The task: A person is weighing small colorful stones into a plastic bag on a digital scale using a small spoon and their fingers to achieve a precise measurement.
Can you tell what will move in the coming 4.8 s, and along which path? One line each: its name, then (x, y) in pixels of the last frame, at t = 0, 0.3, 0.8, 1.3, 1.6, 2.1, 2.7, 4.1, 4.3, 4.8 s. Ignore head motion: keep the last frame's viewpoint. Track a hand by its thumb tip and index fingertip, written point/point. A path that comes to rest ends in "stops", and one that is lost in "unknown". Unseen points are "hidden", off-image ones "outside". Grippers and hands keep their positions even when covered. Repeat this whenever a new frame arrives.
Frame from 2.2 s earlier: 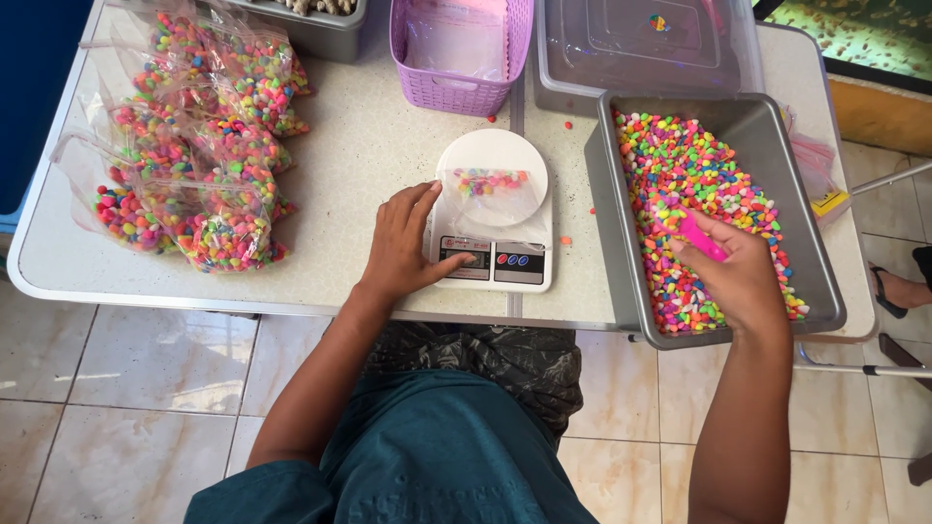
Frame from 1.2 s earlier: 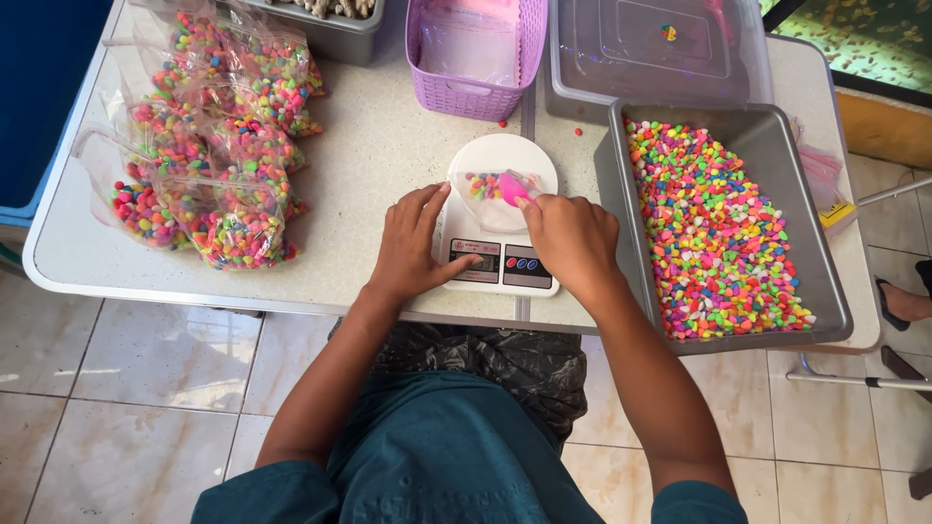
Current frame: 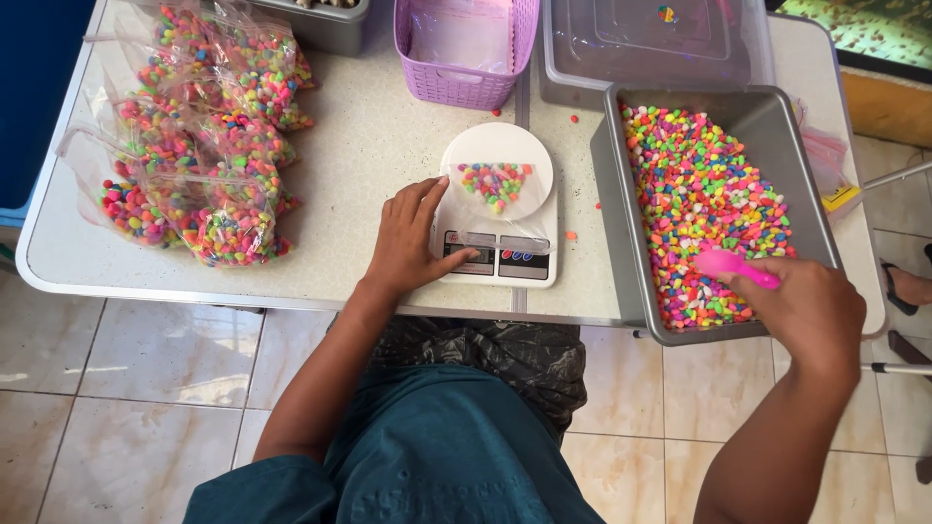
small pink plastic spoon: (731, 266) (687, 236) (663, 203) (657, 179) (675, 178) (588, 241) (497, 210) (691, 166) (692, 167) (684, 174)
right hand: (722, 275)/(747, 275) (675, 242)/(692, 249) (653, 214)/(667, 208) (645, 183)/(656, 184) (671, 186)/(677, 183) (592, 257)/(595, 238) (516, 217)/(529, 251) (705, 179)/(703, 152) (703, 182)/(700, 161) (691, 185)/(693, 168)

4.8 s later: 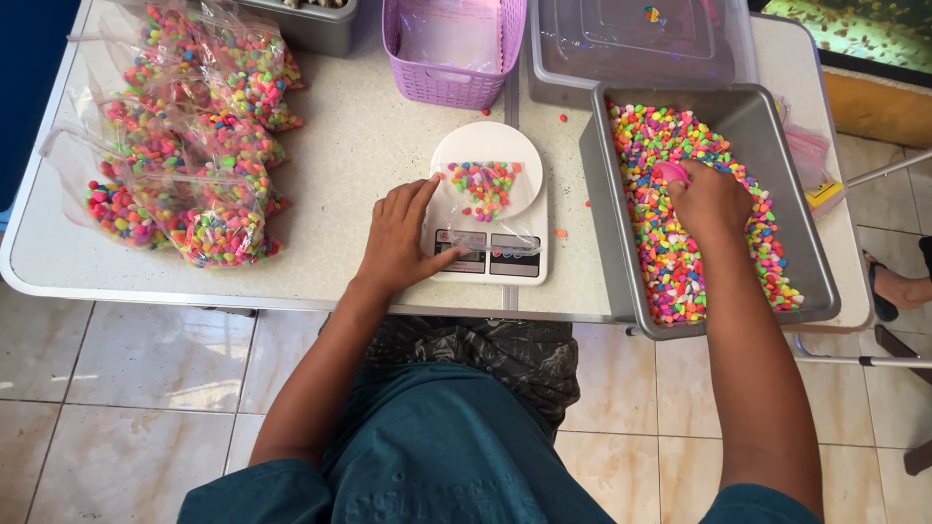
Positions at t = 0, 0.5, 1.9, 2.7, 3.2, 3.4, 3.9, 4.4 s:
small pink plastic spoon: (671, 173) (674, 180) (656, 194) (651, 203) stops
right hand: (679, 183)/(680, 167) (678, 189)/(680, 175) (661, 203)/(653, 189) (653, 213)/(644, 206) stops

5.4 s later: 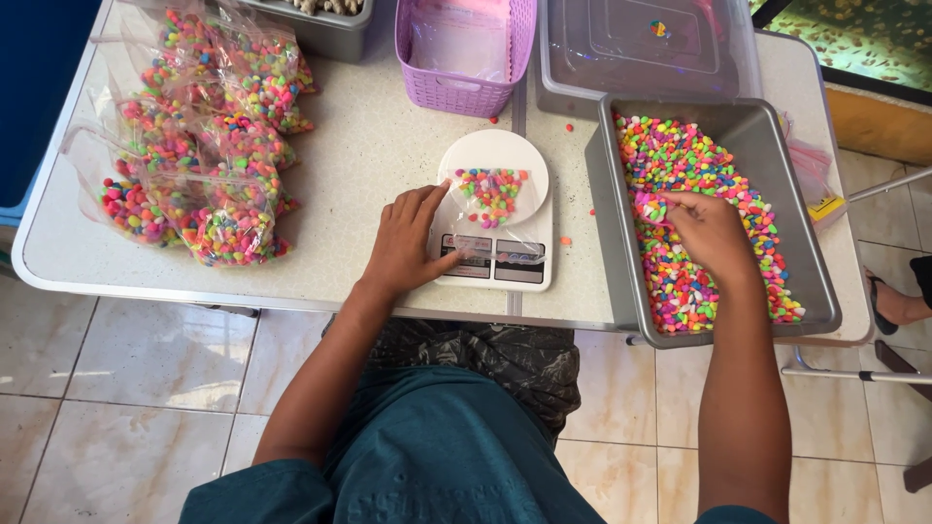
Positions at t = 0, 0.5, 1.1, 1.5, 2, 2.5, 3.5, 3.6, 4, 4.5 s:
small pink plastic spoon: (657, 210) (635, 222) (512, 256) (498, 195) (521, 227) (533, 218) (577, 189) (576, 195) (571, 210) (590, 182)
small clear plastic bag partly filled with colorful stones: (491, 196) (491, 196) (491, 196) (485, 194) (490, 195) (494, 193) (512, 187) (514, 190) (516, 199) (506, 194)
left hand: (464, 254)/(448, 181) (466, 253)/(448, 181) (467, 254)/(448, 182) (471, 252)/(448, 181) (473, 251)/(455, 183) (473, 218)/(473, 183) (476, 171)/(499, 153) (488, 177)/(500, 156) (493, 200)/(499, 182) (479, 187)/(476, 158)
right hand: (675, 219)/(660, 198) (652, 232)/(639, 205) (521, 279)/(511, 242) (515, 208)/(509, 204) (544, 225)/(554, 246) (514, 237)/(548, 228) (548, 172)/(584, 194) (541, 173)/(584, 196) (532, 193)/(577, 209) (569, 166)/(580, 203)

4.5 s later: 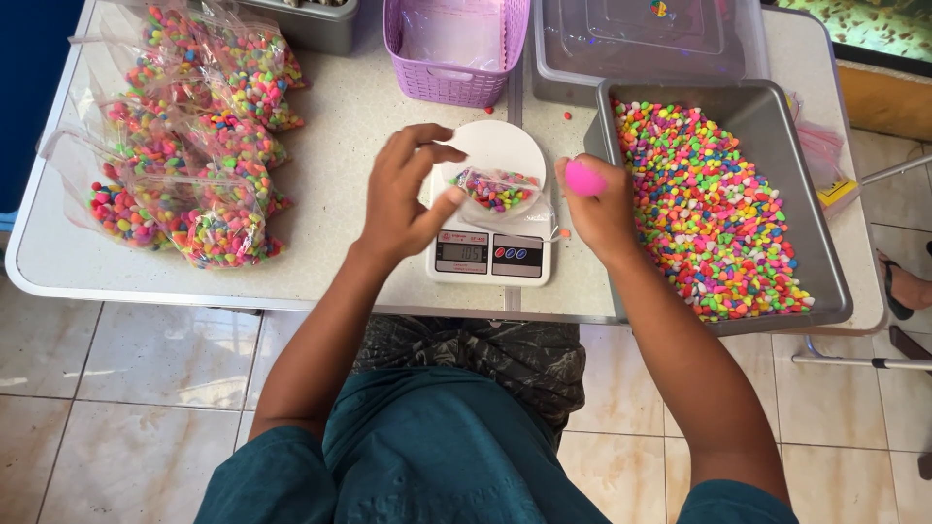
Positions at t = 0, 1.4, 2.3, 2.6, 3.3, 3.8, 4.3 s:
small pink plastic spoon: (584, 178) (696, 128) (685, 196) (681, 204) (654, 197) (675, 204) (550, 236)
left hand: (464, 189)/(462, 158) (419, 183)/(408, 178) (419, 187)/(411, 182) (419, 187)/(411, 182) (418, 183)/(411, 181) (420, 185)/(412, 179) outside/(375, 510)
right hand: (562, 162)/(574, 200) (712, 144)/(717, 169) (697, 202)/(685, 185) (688, 210)/(675, 195) (664, 207)/(650, 184) (669, 223)/(676, 179) (560, 247)/(538, 214)

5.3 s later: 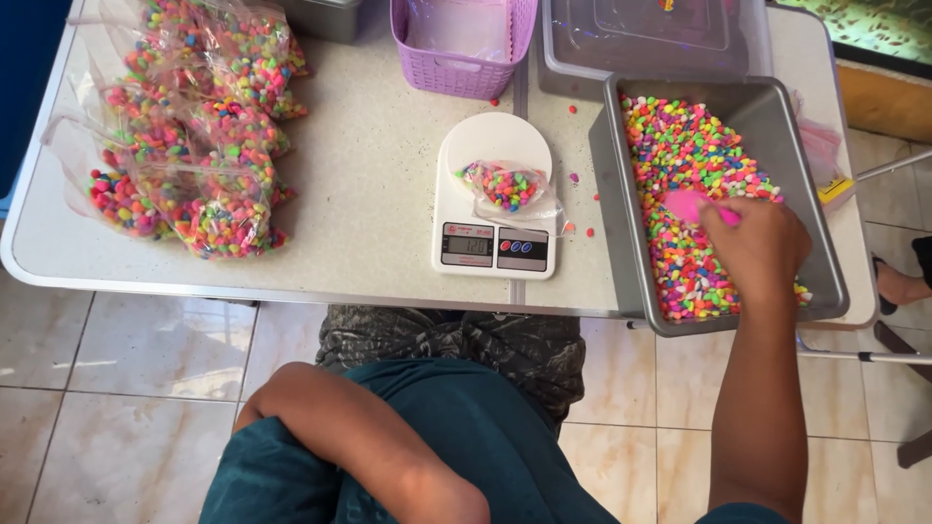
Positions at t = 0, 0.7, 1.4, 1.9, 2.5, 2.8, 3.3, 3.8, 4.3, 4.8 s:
small pink plastic spoon: (696, 208) (670, 212) (681, 220) (676, 212) (532, 205) (540, 195) (684, 239) (688, 262) (662, 217) (665, 206)
left hand: (439, 485)/(434, 464) (488, 464)/(474, 464) (395, 212)/(382, 203) stops
right hand: (708, 206)/(712, 208) (669, 212)/(671, 213) (671, 228)/(682, 199) (672, 225)/(681, 200) (554, 217)/(545, 203) (561, 203)/(550, 199) (694, 234)/(691, 248) (700, 256)/(703, 278) (670, 221)/(664, 221) (659, 215)/(652, 201)

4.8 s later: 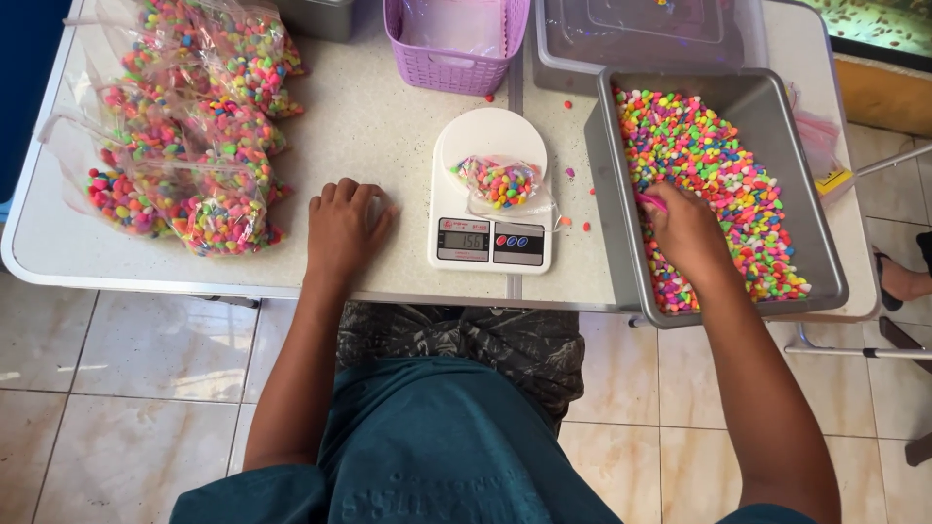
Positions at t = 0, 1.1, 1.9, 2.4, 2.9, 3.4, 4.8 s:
small pink plastic spoon: (655, 202) (592, 231) (636, 190) (705, 236) (677, 210) (668, 195) (532, 184)
right hand: (649, 211)/(642, 197) (605, 249)/(594, 228) (644, 207)/(631, 190) (711, 243)/(714, 251) (656, 214)/(656, 207) (654, 195)/(647, 186) (558, 187)/(545, 184)

